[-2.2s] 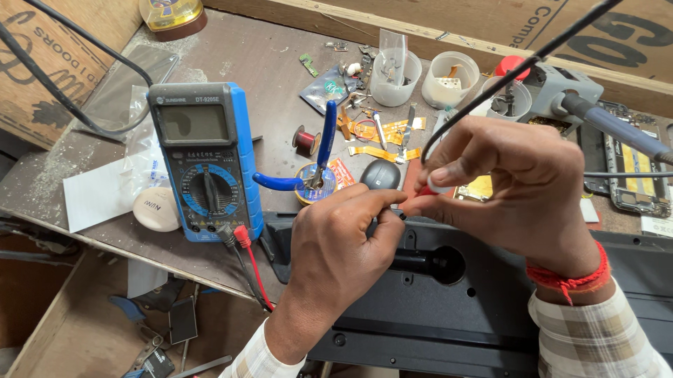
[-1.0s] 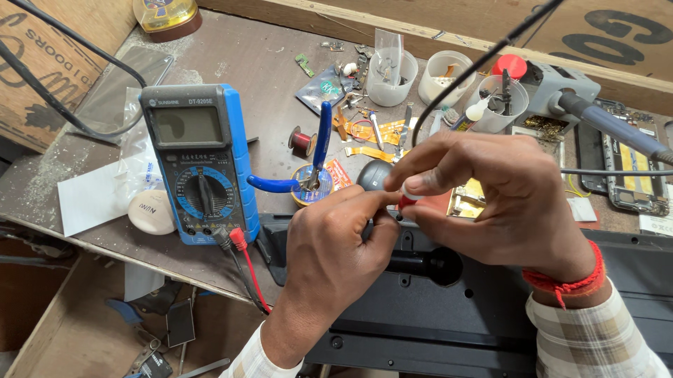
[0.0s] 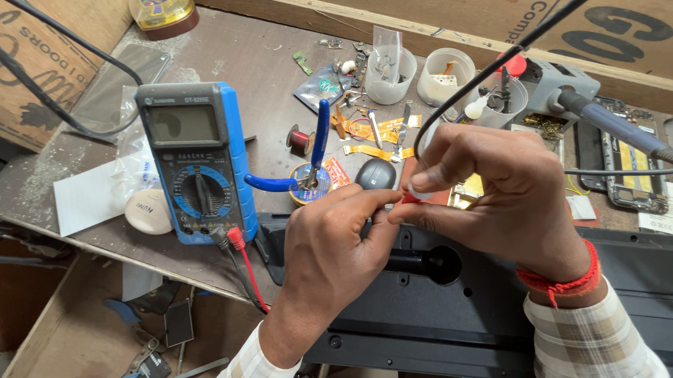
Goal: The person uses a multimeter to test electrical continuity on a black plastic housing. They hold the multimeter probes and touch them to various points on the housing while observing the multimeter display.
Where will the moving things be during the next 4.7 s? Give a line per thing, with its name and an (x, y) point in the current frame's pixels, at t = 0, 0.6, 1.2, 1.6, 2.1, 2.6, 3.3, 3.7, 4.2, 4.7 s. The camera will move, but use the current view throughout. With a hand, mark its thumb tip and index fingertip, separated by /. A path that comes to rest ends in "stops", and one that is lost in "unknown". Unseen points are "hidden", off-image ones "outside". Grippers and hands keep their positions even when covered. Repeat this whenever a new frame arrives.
red and white precision screwdriver: (411, 196) (406, 203) (407, 210) (409, 207) (404, 214) (406, 205) (404, 216) (406, 211) (405, 209) (411, 205)
left hand: (396, 208)/(394, 196) (397, 213)/(395, 200) (398, 223)/(395, 206) (391, 221)/(397, 201) (393, 224)/(391, 212) (393, 223)/(400, 201) (393, 223)/(396, 205) (391, 222)/(397, 203) (389, 219)/(397, 203) (396, 219)/(393, 200)
right hand: (394, 214)/(427, 186) (395, 211)/(423, 194) (406, 225)/(430, 200) (408, 224)/(433, 194) (411, 227)/(424, 203) (401, 218)/(434, 200) (411, 229)/(432, 211) (409, 222)/(435, 205) (404, 225)/(426, 209) (395, 220)/(444, 201)

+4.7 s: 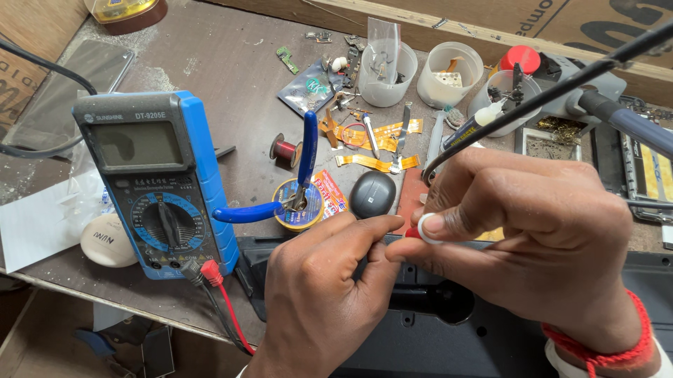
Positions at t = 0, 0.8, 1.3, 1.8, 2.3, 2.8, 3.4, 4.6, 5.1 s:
red and white precision screwdriver: (415, 230) (411, 229) (413, 221) (406, 227) (425, 212) (394, 195) (637, 165) (614, 198) (609, 215)
left hand: (396, 239)/(393, 218) (385, 237)/(393, 217) (382, 238)/(390, 218) (385, 236)/(394, 216) (379, 241)/(395, 217) (342, 201)/(362, 187) (412, 206)/(436, 187) (500, 213)/(513, 215) (489, 228)/(491, 223)
right hand: (397, 248)/(454, 226) (403, 246)/(448, 227) (399, 232)/(450, 218) (402, 239)/(440, 226) (399, 214)/(455, 201) (367, 203)/(409, 184) (628, 151)/outside (606, 195)/outside (604, 215)/outside

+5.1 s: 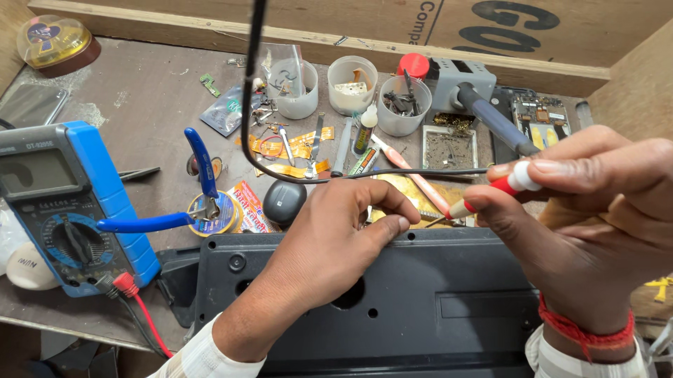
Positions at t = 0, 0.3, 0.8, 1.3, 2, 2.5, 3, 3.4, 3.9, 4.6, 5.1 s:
red and white precision screwdriver: (489, 194) (491, 206) (485, 204) (477, 201) (473, 224) (467, 225) (476, 232) (478, 237) (474, 230) (473, 238) (475, 241)
left hand: (404, 219)/(410, 215) (410, 230)/(416, 222) (409, 238)/(431, 211) (411, 238)/(427, 214) (407, 229)/(435, 203) (415, 224)/(437, 210) (412, 226)/(435, 207) (423, 235)/(438, 211) (417, 236)/(440, 205) stops
right hand: (486, 195)/(550, 173) (482, 199)/(552, 176) (490, 197)/(559, 153) (475, 203)/(540, 164) (464, 230)/(521, 193) (455, 242)/(507, 206) (464, 242)/(526, 203) (468, 244)/(529, 207) (469, 240)/(521, 201) (467, 246)/(521, 212) (464, 247)/(522, 220)

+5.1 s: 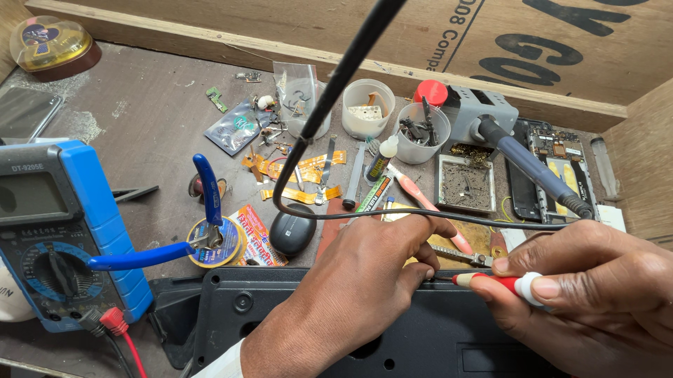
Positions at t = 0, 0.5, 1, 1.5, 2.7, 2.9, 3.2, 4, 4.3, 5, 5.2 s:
red and white precision screwdriver: (494, 282) (493, 282) (490, 277) (482, 273) (478, 275) (471, 276) (477, 274) (477, 276) (469, 279) (479, 283) (466, 282)
right hand: (480, 287)/(549, 266) (481, 285)/(550, 260) (480, 283)/(538, 250) (496, 279)/(524, 252) (481, 287)/(509, 259) (484, 294)/(516, 274) (470, 283)/(514, 258) (466, 290)/(515, 267) (469, 290)/(501, 276) (465, 305)/(515, 274) (483, 306)/(509, 279)

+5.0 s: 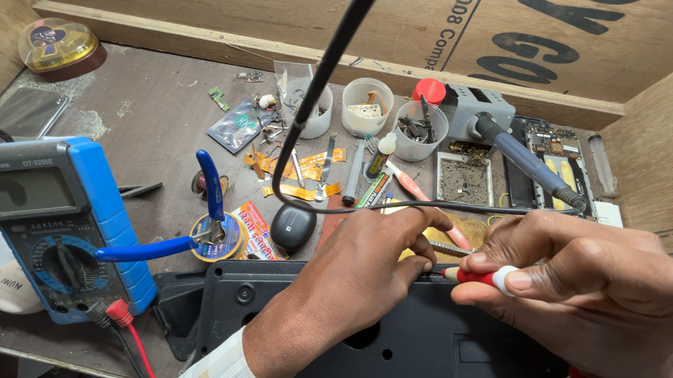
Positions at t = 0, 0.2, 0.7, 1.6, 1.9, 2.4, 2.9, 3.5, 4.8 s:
red and white precision screwdriver: (476, 277) (463, 276) (467, 272) (467, 266) (475, 271) (475, 272) (474, 269) (474, 273) (471, 267)
right hand: (463, 300)/(511, 268) (480, 300)/(505, 273) (476, 293)/(506, 275) (482, 281)/(505, 266) (465, 290)/(509, 259) (464, 290)/(511, 261) (463, 289)/(514, 260) (457, 295)/(506, 265) (476, 294)/(517, 271)

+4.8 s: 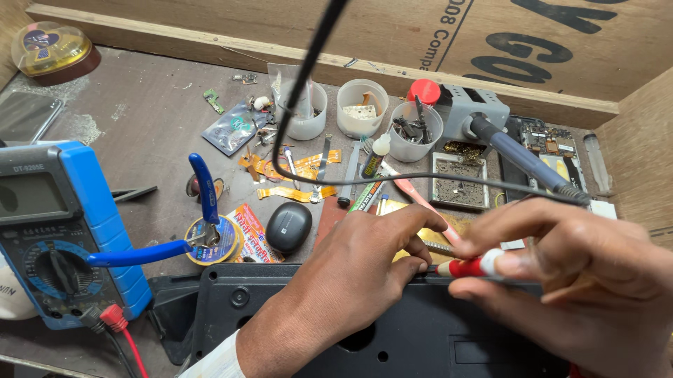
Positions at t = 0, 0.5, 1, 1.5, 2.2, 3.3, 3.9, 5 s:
red and white precision screwdriver: (467, 268) (469, 271) (469, 270) (463, 271) (459, 274) (458, 240) (398, 199) (429, 182)
left hand: (421, 263)/(442, 231) (422, 263)/(445, 233) (422, 262)/(446, 229) (418, 263)/(444, 232) (418, 263)/(445, 231) (412, 259)/(434, 219) (395, 223)/(391, 202) (399, 208)/(402, 195)
right hand: (473, 295)/(513, 271) (454, 286)/(507, 270) (469, 288)/(504, 272) (469, 287)/(499, 278) (468, 276)/(500, 278) (455, 257)/(508, 250) (391, 205)/(425, 199) (421, 176)/(455, 174)

